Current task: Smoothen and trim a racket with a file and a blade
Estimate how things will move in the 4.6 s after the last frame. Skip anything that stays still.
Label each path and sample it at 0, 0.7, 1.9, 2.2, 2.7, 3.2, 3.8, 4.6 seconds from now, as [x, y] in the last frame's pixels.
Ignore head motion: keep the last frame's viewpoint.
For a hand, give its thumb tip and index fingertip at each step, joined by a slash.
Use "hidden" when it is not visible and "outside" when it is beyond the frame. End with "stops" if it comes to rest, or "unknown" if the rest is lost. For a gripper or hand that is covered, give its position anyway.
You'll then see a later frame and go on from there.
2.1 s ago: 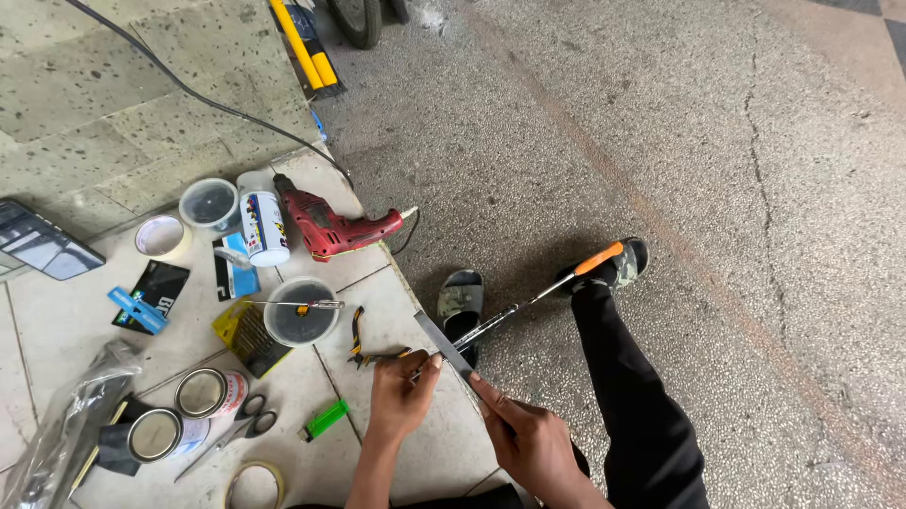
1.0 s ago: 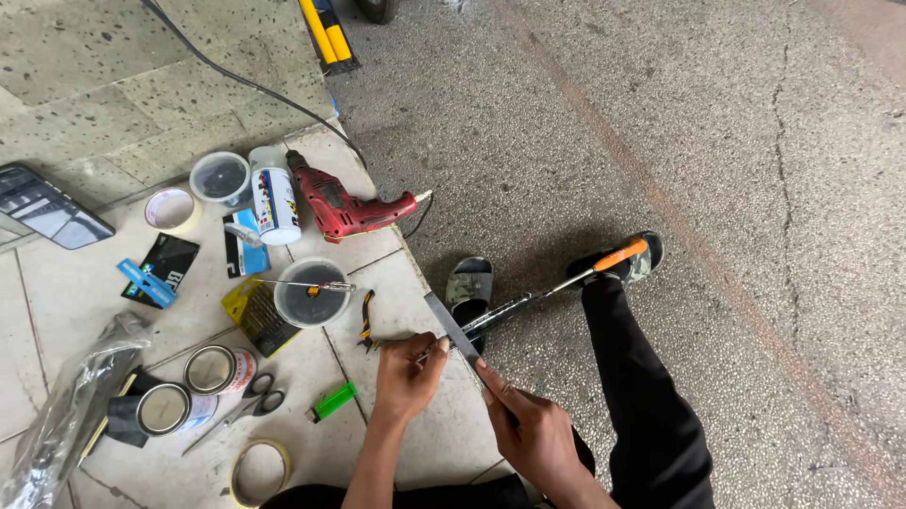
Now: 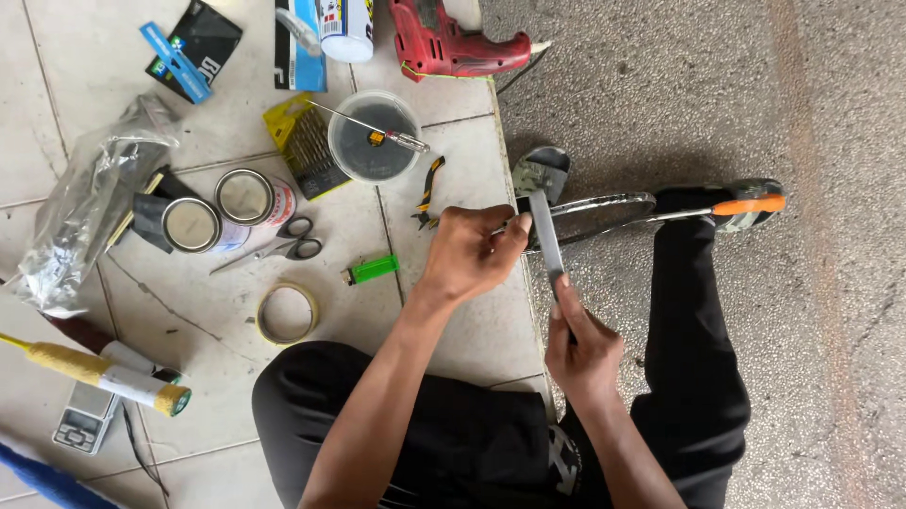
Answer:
unstrung badminton racket with orange grip: [651, 215] [654, 207] [715, 163] [685, 125] [606, 94] [597, 93] [597, 113] [631, 117]
flat metal file with blue handle: [552, 257] [549, 209] [826, 251] [690, 226] [583, 191] [538, 264] [527, 255] [530, 258]
left hand: [525, 213]/[493, 253] [515, 207]/[482, 249] [570, 331]/[517, 329] [427, 176]/[422, 149] [456, 176]/[456, 219] [449, 180]/[453, 223] [445, 183]/[448, 225] [473, 212]/[470, 253]
right hand: [561, 309]/[556, 280] [561, 266]/[559, 229] [665, 288]/[696, 316] [596, 248]/[617, 265] [567, 231]/[576, 237] [563, 307]/[545, 277] [549, 295]/[532, 264] [555, 299]/[535, 267]

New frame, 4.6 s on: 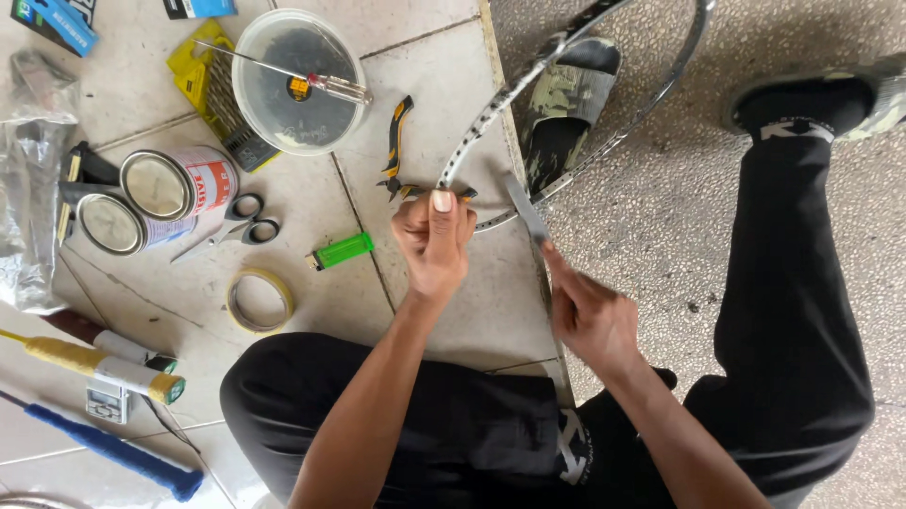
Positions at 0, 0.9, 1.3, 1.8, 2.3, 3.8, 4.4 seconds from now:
unstrung badminton racket with orange grip: [697, 11] [771, 77] [792, 122] [791, 138] [794, 144] [729, 263] [779, 222]
flat metal file with blue handle: [537, 229] [544, 237] [540, 239] [534, 210] [536, 233] [533, 212] [532, 199]
left hand: [442, 188]/[444, 243] [480, 231]/[467, 265] [500, 257]/[473, 276] [500, 275]/[460, 286] [509, 288]/[466, 295] [532, 357]/[486, 334] [541, 346]/[490, 333]
right hand: [570, 281]/[542, 243] [572, 291]/[549, 252] [570, 299]/[548, 261] [565, 271]/[536, 237] [565, 290]/[540, 250] [561, 274]/[538, 235] [563, 253]/[537, 211]

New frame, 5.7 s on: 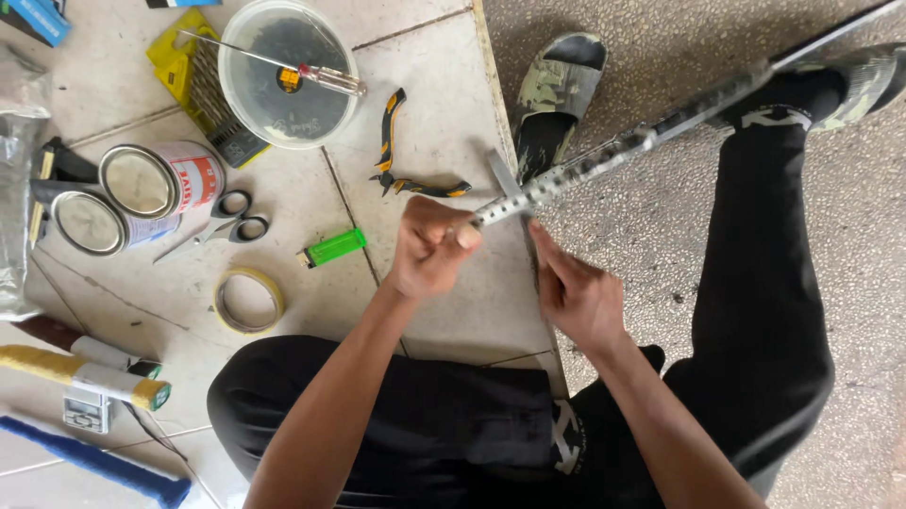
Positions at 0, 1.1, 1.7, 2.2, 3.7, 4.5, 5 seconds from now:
unstrung badminton racket with orange grip: [764, 69] outside outside outside [745, 34] [784, 163] [753, 227]
left hand: [478, 224]/[445, 262] [402, 136]/[404, 197] [399, 131]/[402, 191] [421, 165]/[423, 221] [466, 207]/[449, 252] [535, 325]/[469, 313] [541, 350]/[485, 333]
right hand: [558, 262]/[532, 224] [555, 240]/[532, 206] [552, 239]/[534, 210] [559, 253]/[535, 218] [548, 252]/[526, 215] [552, 252]/[531, 214] [553, 271]/[533, 239]

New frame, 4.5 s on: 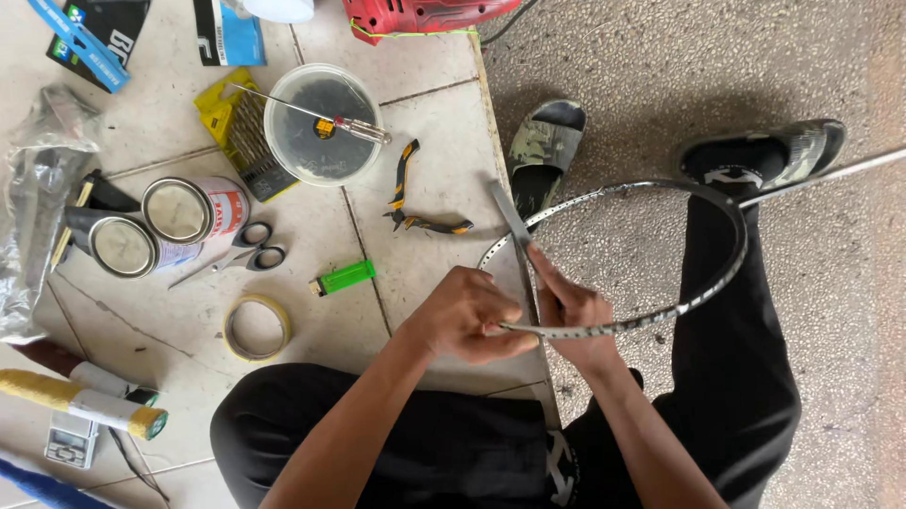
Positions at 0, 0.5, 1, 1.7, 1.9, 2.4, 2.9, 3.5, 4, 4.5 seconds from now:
unstrung badminton racket with orange grip: [739, 205] [721, 259] [715, 259] [732, 169] [721, 147] [773, 7] [789, 294] [682, 465] [635, 398] [687, 334]
flat metal file with blue handle: [520, 233] [526, 257] [521, 229] [517, 222] [527, 266] [769, 257] outside [870, 363] [674, 238] [598, 175]
left hand: [542, 341]/[481, 333] [544, 370]/[493, 355] [545, 365]/[488, 352] [527, 318]/[471, 324] [509, 287]/[471, 314] [401, 187]/[418, 230] [405, 386]/[431, 302] [503, 439]/[524, 406] [481, 309]/[504, 287] [515, 240]/[520, 229]
right hand: [549, 286]/[531, 251] [550, 304]/[532, 274] [548, 280]/[531, 244] [545, 268]/[526, 235] [558, 314]/[546, 286] [613, 285]/[651, 312] [702, 426]/[765, 479] [653, 373]/[667, 356] [584, 276]/[597, 274] [568, 215]/[590, 222]

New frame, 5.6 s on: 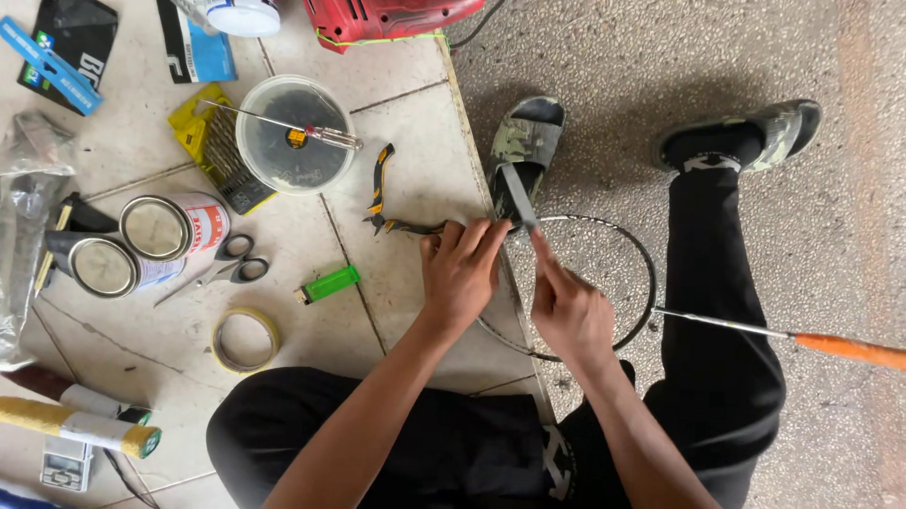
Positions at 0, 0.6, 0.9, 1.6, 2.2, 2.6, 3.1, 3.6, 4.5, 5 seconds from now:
flat metal file with blue handle: [527, 215] [533, 233] [535, 237] [522, 223] [529, 239] [530, 235] [528, 212] [527, 235] [527, 226] [522, 218]
right hand: [551, 273]/[533, 229] [555, 293]/[538, 252] [551, 297]/[538, 257] [543, 281]/[528, 240] [553, 297]/[535, 254] [552, 293]/[534, 254] [546, 268]/[533, 228] [547, 287]/[538, 252] [544, 274]/[534, 241] [535, 264]/[520, 235]

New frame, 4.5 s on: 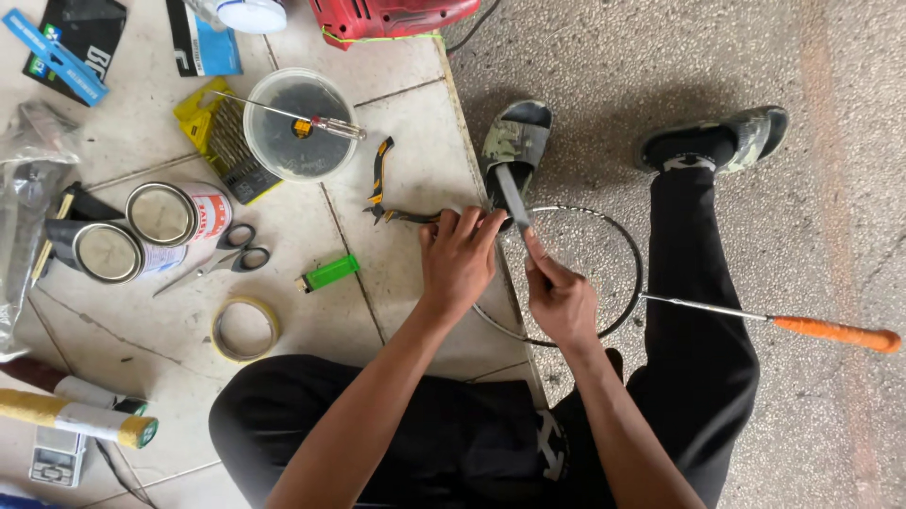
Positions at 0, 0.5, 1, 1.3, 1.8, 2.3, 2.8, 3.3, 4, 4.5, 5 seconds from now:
unstrung badminton racket with orange grip: [641, 294] [640, 294] [640, 293] [641, 293] [642, 294] [643, 287] [642, 287] [643, 291] [627, 301] [791, 384] [673, 351]
flat metal file with blue handle: [520, 216] [515, 208] [518, 220] [523, 222] [521, 214] [524, 214] [525, 212] [518, 229] [654, 171] [860, 382] [789, 290]
left hand: [485, 226]/[499, 219] [486, 227]/[498, 218] [480, 224]/[497, 220] [485, 226]/[500, 219] [491, 223]/[501, 217] [491, 222]/[499, 215] [491, 221]/[498, 215] [493, 220]/[494, 212] [480, 306]/[477, 290] outside outside
right hand: [536, 263]/[526, 231] [528, 252]/[514, 224] [532, 270]/[517, 239] [536, 268]/[523, 236] [535, 257]/[530, 223] [531, 256]/[530, 222] [532, 253]/[530, 220] [531, 276]/[525, 242] [621, 254]/[641, 251] [692, 480]/[695, 455] [658, 403]/[659, 392]

